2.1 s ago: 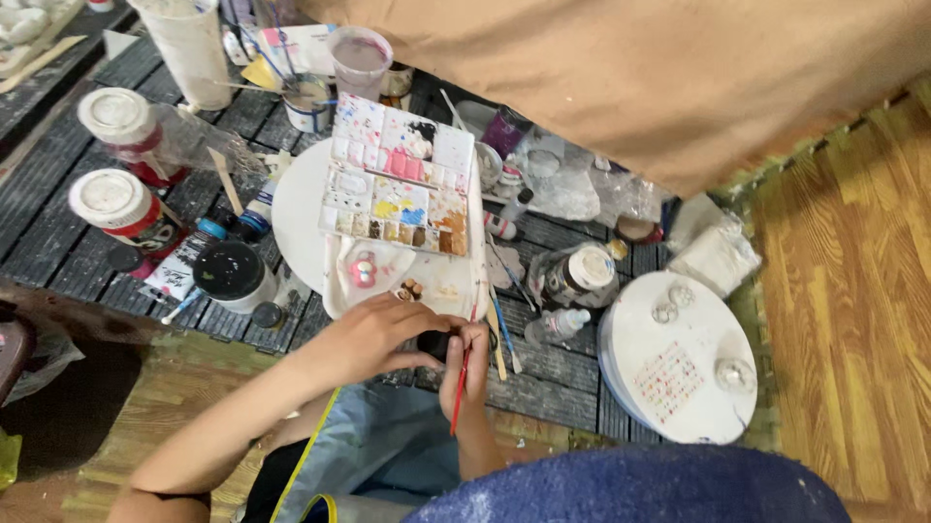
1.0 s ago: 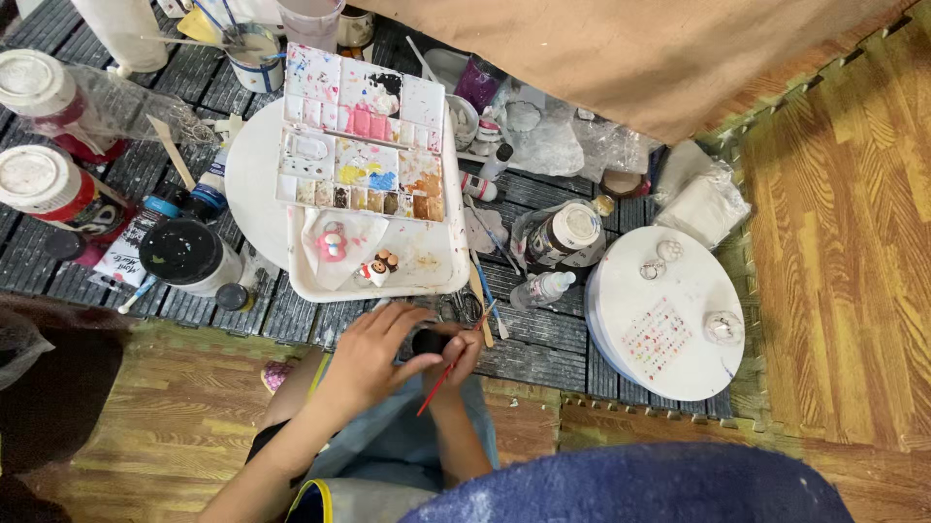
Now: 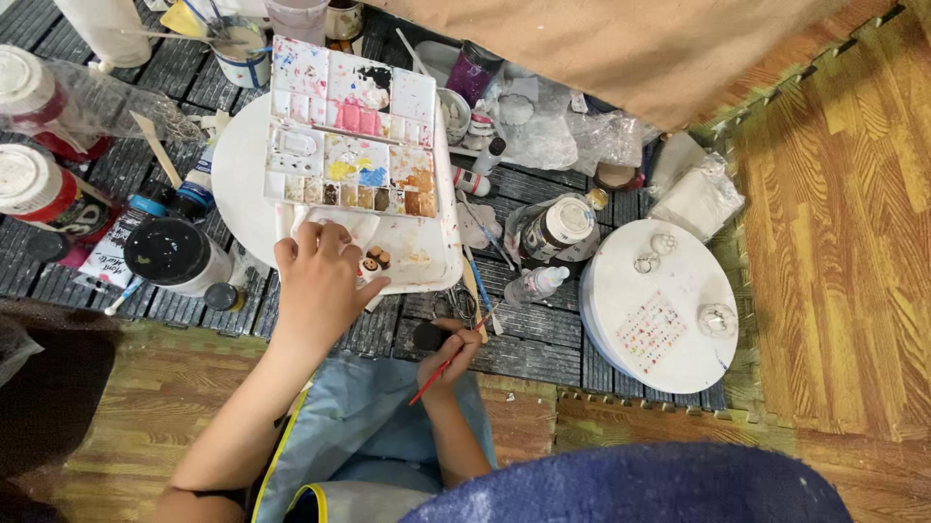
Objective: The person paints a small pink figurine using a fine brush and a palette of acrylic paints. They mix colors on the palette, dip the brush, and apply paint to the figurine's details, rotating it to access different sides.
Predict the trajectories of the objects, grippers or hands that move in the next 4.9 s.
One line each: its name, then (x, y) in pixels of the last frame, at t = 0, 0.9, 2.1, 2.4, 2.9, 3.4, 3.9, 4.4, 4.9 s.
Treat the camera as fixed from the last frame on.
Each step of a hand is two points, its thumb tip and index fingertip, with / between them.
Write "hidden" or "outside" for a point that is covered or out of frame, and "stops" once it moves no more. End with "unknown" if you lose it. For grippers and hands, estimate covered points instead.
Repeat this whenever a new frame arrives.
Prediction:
red fine paintbrush: (441, 369) (443, 361) (438, 362) (436, 363) (435, 374) (435, 367) (445, 366) (470, 361) (437, 353)
small black paint jar: (433, 343) (430, 339) (427, 340) (426, 342) (416, 347) (423, 346) (437, 346) (446, 328) (404, 325)
small black jar lid: (428, 337) (425, 333) (422, 334) (421, 336) (415, 342) (404, 338) (402, 323) (414, 334) hidden
brown and white figurine: (374, 263) (433, 233) (433, 239) (424, 239) stops
left hand: (382, 283)/(353, 257) (420, 247)/(419, 219) (416, 251)/(442, 220) (391, 280)/(393, 245) (403, 364)/(406, 326) (408, 354)/(387, 325) (418, 332)/(401, 306) (424, 342)/(418, 314) (396, 343)/(388, 303)
right hand: (454, 339)/(452, 336) (448, 336)/(447, 333) (444, 335)/(444, 332) (444, 337)/(444, 334) (439, 349)/(442, 344) (408, 351)/(435, 351) (416, 338)/(448, 346) (430, 335)/(472, 344) (392, 338)/(431, 335)

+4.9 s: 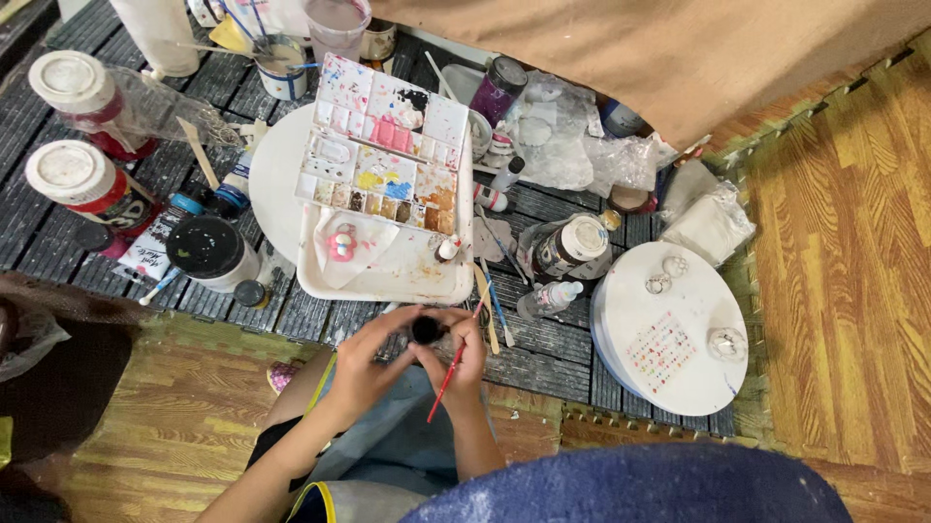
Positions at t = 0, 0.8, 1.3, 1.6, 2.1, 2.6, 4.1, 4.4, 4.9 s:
red fine paintbrush: (455, 360) (481, 356) (480, 352) (503, 337) (522, 242) (500, 104) (482, 130) stops
small black paint jar: (425, 331) (389, 289) (393, 291) (391, 290) (384, 290) (380, 300) (371, 293) stops
left hand: (416, 348)/(411, 309) (385, 299)/(372, 271) (386, 303)/(372, 277) (384, 303)/(373, 275) (380, 305)/(367, 275) (381, 313)/(366, 283) (374, 305)/(357, 278) stops
right hand: (412, 344)/(451, 343) (444, 329)/(457, 332) (439, 320)/(451, 322) (470, 320)/(473, 319) (508, 233)/(492, 237) (464, 96)/(470, 94) (462, 120)/(464, 116) (465, 125)/(467, 120) (461, 127)/(468, 125)

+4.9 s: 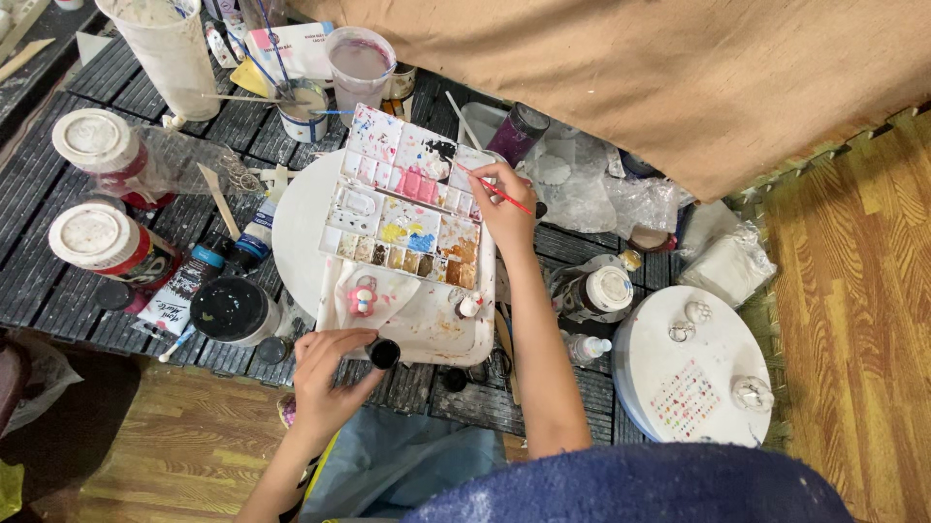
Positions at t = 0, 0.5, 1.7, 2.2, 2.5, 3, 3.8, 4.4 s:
red fine paintbrush: (493, 187) (506, 202) (500, 420) (520, 427) (525, 432) (537, 426) (518, 414) (502, 407)
small black paint jar: (381, 353) (380, 353) (354, 381) (439, 392) (454, 394) (462, 398) (458, 414) (442, 411)
small black jar lid: (454, 379) (454, 379) (451, 400) (476, 395) (483, 397) (493, 400) (474, 414) (462, 407)
left hand: (382, 361)/(368, 337) (380, 364)/(366, 340) (355, 392)/(343, 364) (435, 404)/(431, 369) (450, 407)/(447, 375) (456, 413)/(454, 382) (449, 413)/(463, 399) (447, 428)/(448, 394)
right hand: (472, 178)/(479, 177) (482, 184)/(482, 178) (446, 410)/(485, 421) (472, 409)/(512, 420) (476, 411)/(519, 424) (483, 414)/(526, 421) (475, 425)/(510, 425) (459, 413)/(495, 410)

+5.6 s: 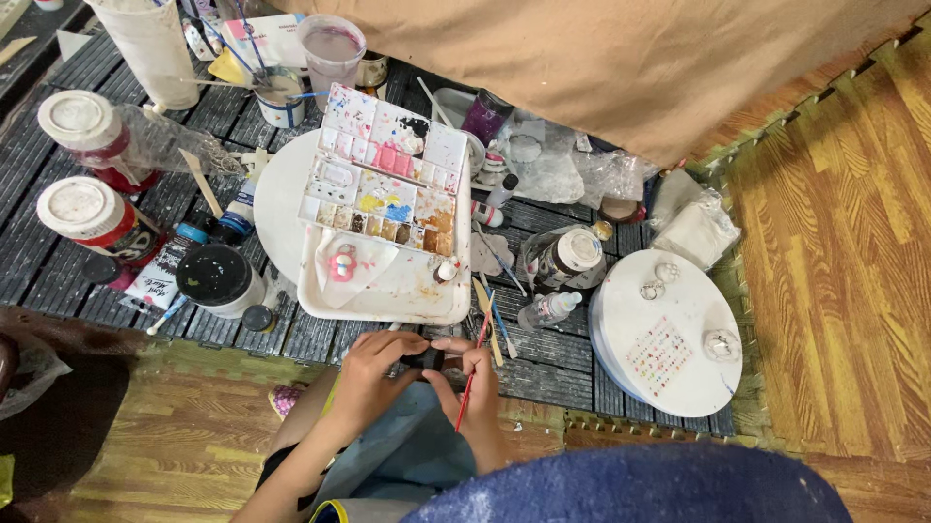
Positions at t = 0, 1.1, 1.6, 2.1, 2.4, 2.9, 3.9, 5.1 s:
red fine paintbrush: (473, 366) (498, 355) (504, 155) (493, 135) (489, 127) (479, 130) (475, 129) (491, 134)
small black paint jar: (417, 357) (275, 329) (274, 307) stops
small black jar lid: (433, 359) (279, 322) (271, 302) stops
left hand: (418, 374)/(417, 348) (293, 337)/(267, 320) (330, 336)/(291, 308) (369, 323)/(354, 303) (363, 323)/(354, 308) (362, 322)/(353, 310) (361, 328)/(356, 311) (360, 330)/(356, 307)
right hand: (426, 368)/(461, 368) (493, 367)/(483, 340) (491, 150)/(491, 151) (479, 131)/(479, 135) (478, 122)/(478, 125) (470, 126)/(470, 128) (462, 124)/(464, 123) (477, 130)/(471, 127)

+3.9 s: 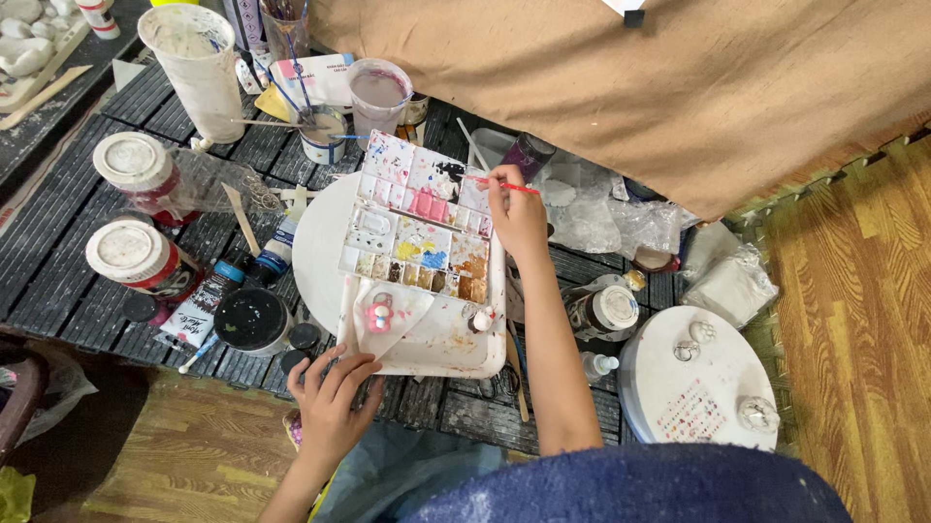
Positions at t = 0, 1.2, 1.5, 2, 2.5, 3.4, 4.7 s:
red fine paintbrush: (505, 185) (519, 187) (522, 181) (516, 178) (510, 186) (474, 360) (533, 411)
pink figurine: (380, 312) (380, 312) (380, 312) (380, 312) (380, 312) (369, 310) (430, 368)
left hand: (378, 382)/(375, 366) (377, 384)/(375, 362) (379, 385)/(375, 363) (377, 385)/(375, 364) (378, 387)/(376, 365) (369, 338)/(363, 298) (436, 388)/(424, 348)
right hand: (492, 180)/(494, 178) (506, 182)/(499, 179) (511, 176)/(503, 174) (504, 175)/(498, 173) (495, 185)/(492, 179) (444, 336)/(448, 330) (485, 383)/(480, 380)

